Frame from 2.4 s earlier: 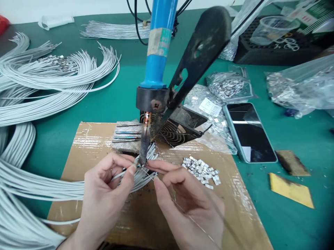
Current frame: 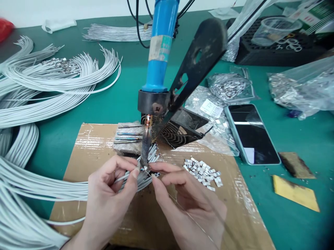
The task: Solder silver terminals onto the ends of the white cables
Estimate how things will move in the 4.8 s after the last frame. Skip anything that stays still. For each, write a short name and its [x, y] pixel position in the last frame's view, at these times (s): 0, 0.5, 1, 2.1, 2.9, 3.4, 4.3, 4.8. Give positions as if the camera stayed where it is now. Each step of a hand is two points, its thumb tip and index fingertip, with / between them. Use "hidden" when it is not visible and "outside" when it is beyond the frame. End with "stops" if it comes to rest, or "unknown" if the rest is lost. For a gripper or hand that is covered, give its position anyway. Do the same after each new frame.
white cable: [122, 178] [122, 178] [121, 180] [123, 178] [123, 177] [123, 178] [151, 237] [154, 243]
small silver terminal: [146, 168] [146, 169] [145, 169] [145, 167] [145, 167] [145, 167] [176, 230] [174, 225]
left hand: [138, 167]/[138, 175] [138, 168]/[138, 175] [140, 170]/[139, 176] [138, 168]/[138, 174] [138, 167]/[138, 174] [137, 166]/[138, 174] [148, 225]/[157, 238] [115, 207]/[122, 201]
right hand: [155, 174]/[159, 194] [155, 175]/[158, 193] [155, 174]/[155, 190] [154, 174]/[155, 188] [153, 175]/[154, 189] [153, 176]/[155, 191] [319, 203]/[255, 186] [283, 212]/[219, 196]

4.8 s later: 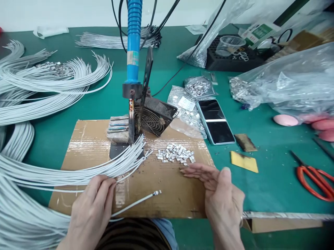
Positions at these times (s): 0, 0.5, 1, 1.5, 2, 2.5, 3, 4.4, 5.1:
thin solder wire: hidden [228, 207] [213, 207] [178, 202] [179, 202] [188, 212] [181, 211] [183, 195] [223, 202]
white cable: [124, 178] [129, 183] [137, 191] [138, 200] [139, 202] [132, 206] [136, 199] [127, 197] [130, 201]
small silver terminal: hidden [185, 164] [178, 177] [151, 195] [153, 199] [154, 200] [150, 191] [150, 194] [176, 169]
right hand: [225, 165]/[191, 167] [186, 164]/[186, 164] [181, 174]/[176, 176] [149, 191]/[144, 189] [149, 196]/[147, 199] [153, 199]/[149, 204] [150, 189]/[148, 198] [150, 186]/[145, 186] [189, 171]/[182, 170]

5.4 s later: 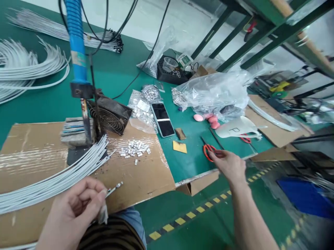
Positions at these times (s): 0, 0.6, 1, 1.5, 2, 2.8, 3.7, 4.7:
red-handled scissors: [210, 151] [127, 220] [124, 217] [183, 165] [208, 154] stops
thin solder wire: hidden hidden hidden hidden hidden [131, 202] [155, 183] [135, 177]
white cable: [94, 207] [76, 223] [76, 224] [75, 219] [81, 206] [87, 210] [82, 194] [85, 190]
small silver terminal: [136, 162] [136, 162] [136, 162] [136, 162] [136, 162] [136, 162] [133, 162] [106, 176]
left hand: [114, 187]/[103, 195] [107, 194]/[103, 201] [106, 196]/[102, 202] [105, 193]/[96, 200] [103, 186]/[99, 193] [101, 186]/[99, 193] [103, 176]/[98, 183] [106, 178]/[100, 185]
right hand: [212, 146]/[215, 145] [110, 212]/[130, 215] [113, 207]/[133, 214] [170, 151]/[177, 168] [174, 157]/[164, 163] [106, 186]/[98, 193] [133, 162]/[131, 161] [107, 172]/[103, 173]

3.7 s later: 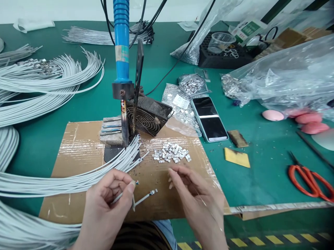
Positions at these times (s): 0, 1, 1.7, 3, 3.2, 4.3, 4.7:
thin solder wire: [205, 206] [179, 195] [157, 179] [158, 175] stops
white cable: [118, 197] [121, 195] [119, 186] [112, 166] [111, 163] stops
small silver terminal: [170, 170] [142, 184] [142, 173] [129, 151] stops
left hand: [138, 183]/[133, 188] [142, 186]/[136, 193] [136, 177]/[131, 182] [126, 155]/[124, 161] [127, 154]/[124, 157] [125, 154]/[123, 155] [125, 153]/[122, 155]
right hand: [170, 171]/[168, 169] [143, 179]/[139, 180] [168, 174]/[162, 186] [140, 158]/[142, 168] [139, 155]/[142, 165] [137, 153]/[140, 164] [138, 153]/[140, 165]

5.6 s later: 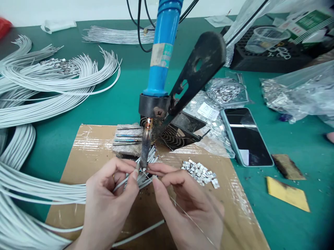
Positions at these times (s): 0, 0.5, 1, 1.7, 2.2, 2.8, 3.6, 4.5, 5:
thin solder wire: [185, 213] [185, 212] [185, 212] [183, 211] [183, 212] [181, 213] [180, 209] [216, 237] [233, 249]
white cable: [122, 183] [122, 183] [122, 184] [123, 184] [122, 184] [122, 185] [121, 185] [149, 229] [149, 229]
white cable: hidden hidden hidden hidden hidden hidden hidden [130, 192] [126, 229]
small silver terminal: [144, 169] [144, 170] [144, 170] [145, 170] [145, 170] [144, 170] [144, 170] [166, 206] [166, 206]
left hand: [140, 172]/[137, 178] [139, 172]/[138, 178] [140, 173]/[140, 176] [139, 172]/[138, 179] [139, 174]/[138, 179] [136, 173]/[137, 178] [138, 171]/[138, 178] [108, 204]/[117, 197] [112, 231]/[119, 223]
right hand: [156, 176]/[158, 192] [155, 175]/[157, 192] [155, 175]/[157, 192] [153, 176]/[155, 191] [153, 176]/[153, 188] [151, 176]/[151, 187] [151, 175]/[150, 187] [240, 195]/[203, 192] [183, 186]/[179, 184]

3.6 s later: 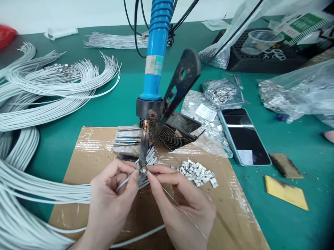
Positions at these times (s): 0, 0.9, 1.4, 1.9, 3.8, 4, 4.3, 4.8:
thin solder wire: [178, 206] [213, 233] [231, 247] [225, 236] hidden hidden hidden hidden
white cable: [122, 184] [149, 228] stops
white cable: hidden [130, 192] [127, 227] outside [116, 242] outside outside outside
small silver terminal: [144, 169] [166, 206] stops
left hand: [138, 170]/[138, 177] [109, 203]/[118, 197] [113, 230]/[120, 221] [137, 233]/outside [133, 234]/[137, 239] [123, 247]/outside outside outside
right hand: [150, 174]/[150, 186] [236, 193]/[201, 191] [182, 186]/[179, 184] [179, 184]/[178, 184] unknown

